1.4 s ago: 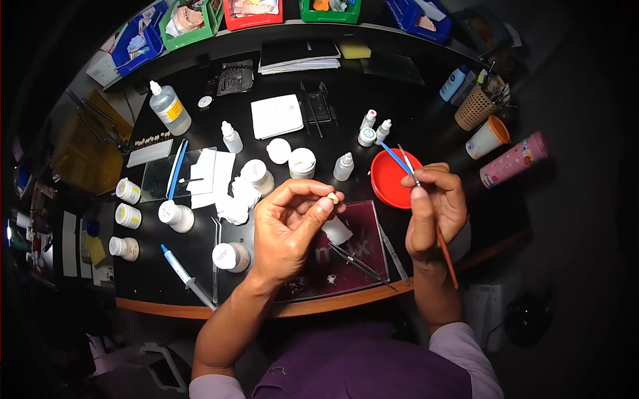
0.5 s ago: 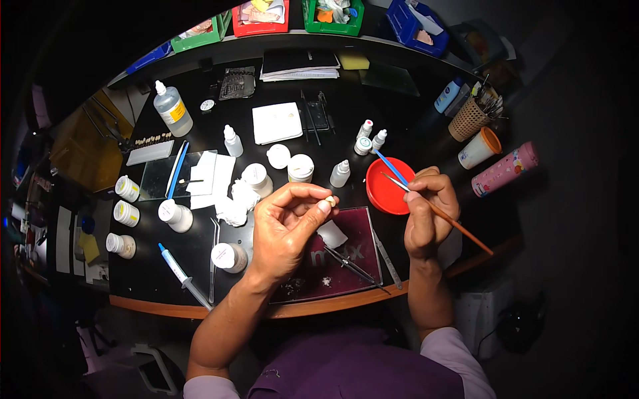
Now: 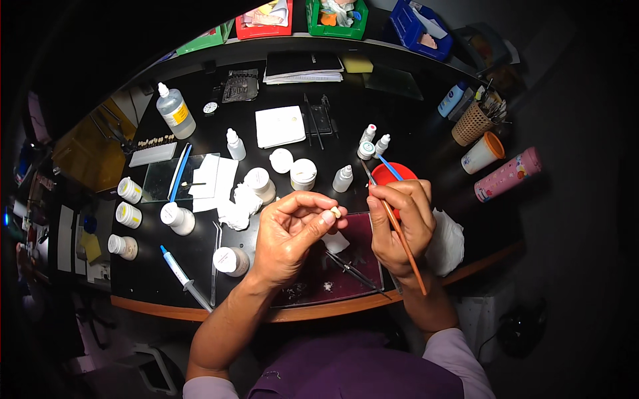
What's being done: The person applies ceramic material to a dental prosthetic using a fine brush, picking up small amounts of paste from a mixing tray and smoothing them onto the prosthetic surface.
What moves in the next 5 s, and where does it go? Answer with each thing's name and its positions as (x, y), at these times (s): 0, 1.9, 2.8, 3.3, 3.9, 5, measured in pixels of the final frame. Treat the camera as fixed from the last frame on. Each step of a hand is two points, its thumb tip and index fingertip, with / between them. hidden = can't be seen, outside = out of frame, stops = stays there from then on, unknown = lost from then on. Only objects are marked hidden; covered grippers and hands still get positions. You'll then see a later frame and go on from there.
small ivory dental crown: (335, 212) hidden (347, 232) (348, 232) (349, 231) (342, 227)
fine brush with orange-brown handle: (394, 224) (359, 228) (359, 229) (360, 230) (362, 230) (383, 238)
right hand: (373, 197)/(378, 187) (372, 184)/(375, 165) (372, 184)/(373, 165) (369, 185)/(371, 167) (372, 185)/(373, 167) (346, 230)/(361, 217)

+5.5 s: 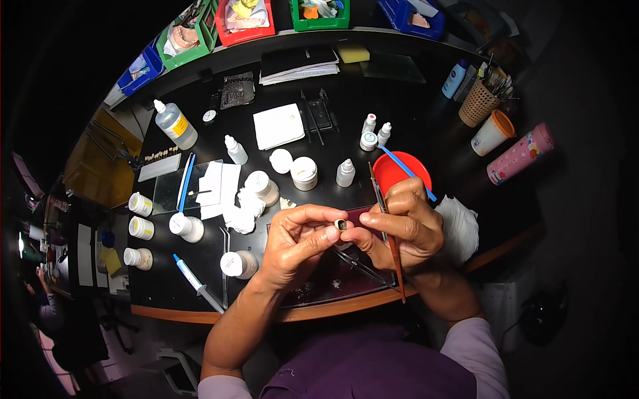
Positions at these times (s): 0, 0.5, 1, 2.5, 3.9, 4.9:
small ivory dental crown: (340, 225) (339, 222) (342, 224) (342, 231) (338, 217) (351, 236)
fine brush with orange-brown handle: (389, 234) (388, 235) hidden (389, 235) (407, 217) (402, 220)
left hand: (330, 230)/(341, 209) (326, 224)/(346, 209) (331, 225)/(345, 210) (337, 238)/(334, 221) (336, 222)/(336, 205) (348, 239)/(351, 224)

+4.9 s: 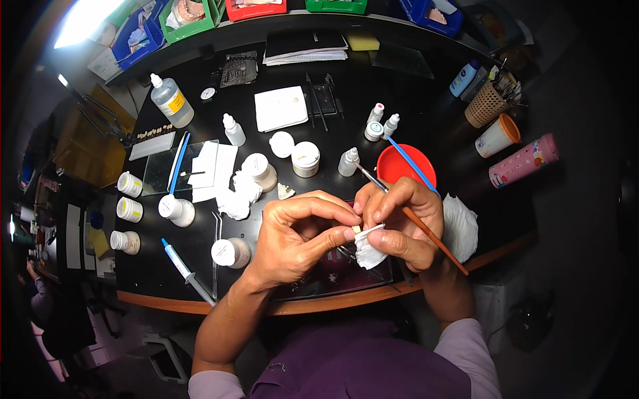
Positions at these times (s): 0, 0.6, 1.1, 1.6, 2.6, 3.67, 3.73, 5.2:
small ivory dental crown: (355, 229) (357, 230) (355, 228) (355, 227) (320, 192) (333, 200) (335, 201) (345, 216)
fine brush with orange-brown handle: (412, 217) (414, 219) (421, 216) (418, 216) (385, 233) (487, 233) (485, 237) (428, 236)
small folded white tissue: (369, 248) (369, 248) (379, 252) (373, 247) (346, 226) (346, 202) stops
left hand: (352, 232)/(356, 217) (350, 233)/(356, 219) (351, 232)/(352, 217) (350, 232)/(353, 216) (316, 197)/(315, 181) (331, 204)/(328, 190) (333, 205)/(330, 191) (336, 218)/(338, 202)
right hand: (374, 236)/(381, 216) (373, 232)/(380, 215) (387, 239)/(396, 219) (379, 231)/(387, 213) (352, 216)/(358, 213) (471, 222)/(470, 210) (472, 228)/(471, 217) (390, 221)/(396, 207)

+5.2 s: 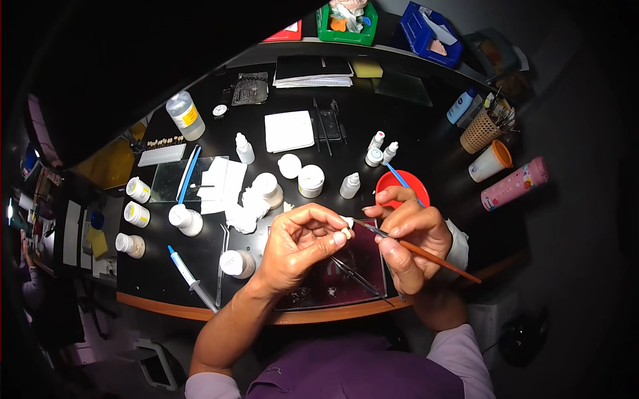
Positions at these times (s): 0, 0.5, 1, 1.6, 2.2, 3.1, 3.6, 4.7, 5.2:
fine brush with orange-brown handle: (419, 251) (407, 272) (406, 279) (406, 278) (399, 286) (404, 277) stops
right hand: (387, 239)/(392, 226) (378, 251)/(387, 244) (373, 254)/(386, 254) (372, 255)/(384, 251) (365, 265)/(373, 263) (372, 251)/(383, 248) (372, 252)/(381, 249) (373, 259)/(386, 256) (374, 258)/(385, 255)

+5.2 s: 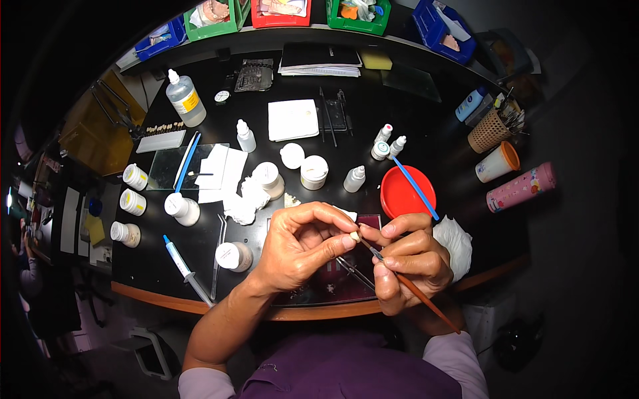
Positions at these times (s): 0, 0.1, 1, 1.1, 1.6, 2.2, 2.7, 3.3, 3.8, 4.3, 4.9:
small ivory dental crown: (354, 236) (355, 236) (354, 238) (355, 238) (354, 238) (353, 238) (350, 233) (352, 230) (344, 225) (358, 235) (364, 235)
fine brush with orange-brown handle: (408, 284) (409, 284) (408, 286) (407, 286) (406, 285) (405, 285) (410, 267) (397, 269) (397, 273) (412, 270) (415, 289)
right hand: (377, 258)/(390, 255) (376, 256)/(389, 254) (377, 258)/(391, 259) (376, 260)/(391, 259) (374, 257)/(388, 256) (375, 258)/(388, 258) (379, 239)/(384, 234) (357, 235)/(380, 227) (357, 244)/(381, 235) (383, 246)/(392, 236) (387, 261)/(392, 257)

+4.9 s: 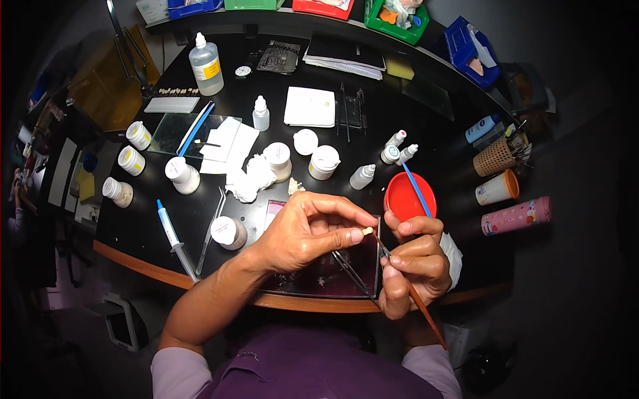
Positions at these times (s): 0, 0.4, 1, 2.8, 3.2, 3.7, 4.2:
small ivory dental crown: (367, 230) (363, 227) (348, 180) (358, 191) (358, 191) (358, 190) (361, 202)
fine brush with orange-brown handle: (411, 290) (412, 293) (362, 329) (363, 326) (363, 326) (361, 325) (380, 324)
left hand: (360, 232)/(372, 219) (354, 228)/(365, 215) (340, 188)/(349, 171) (351, 199)/(359, 183) unknown
right hand: (387, 259)/(394, 256) (389, 260)/(399, 254) (337, 298)/(341, 297) (339, 296)/(341, 294) (337, 296)/(341, 295) (336, 295)/(340, 295) (359, 292)/(359, 288)

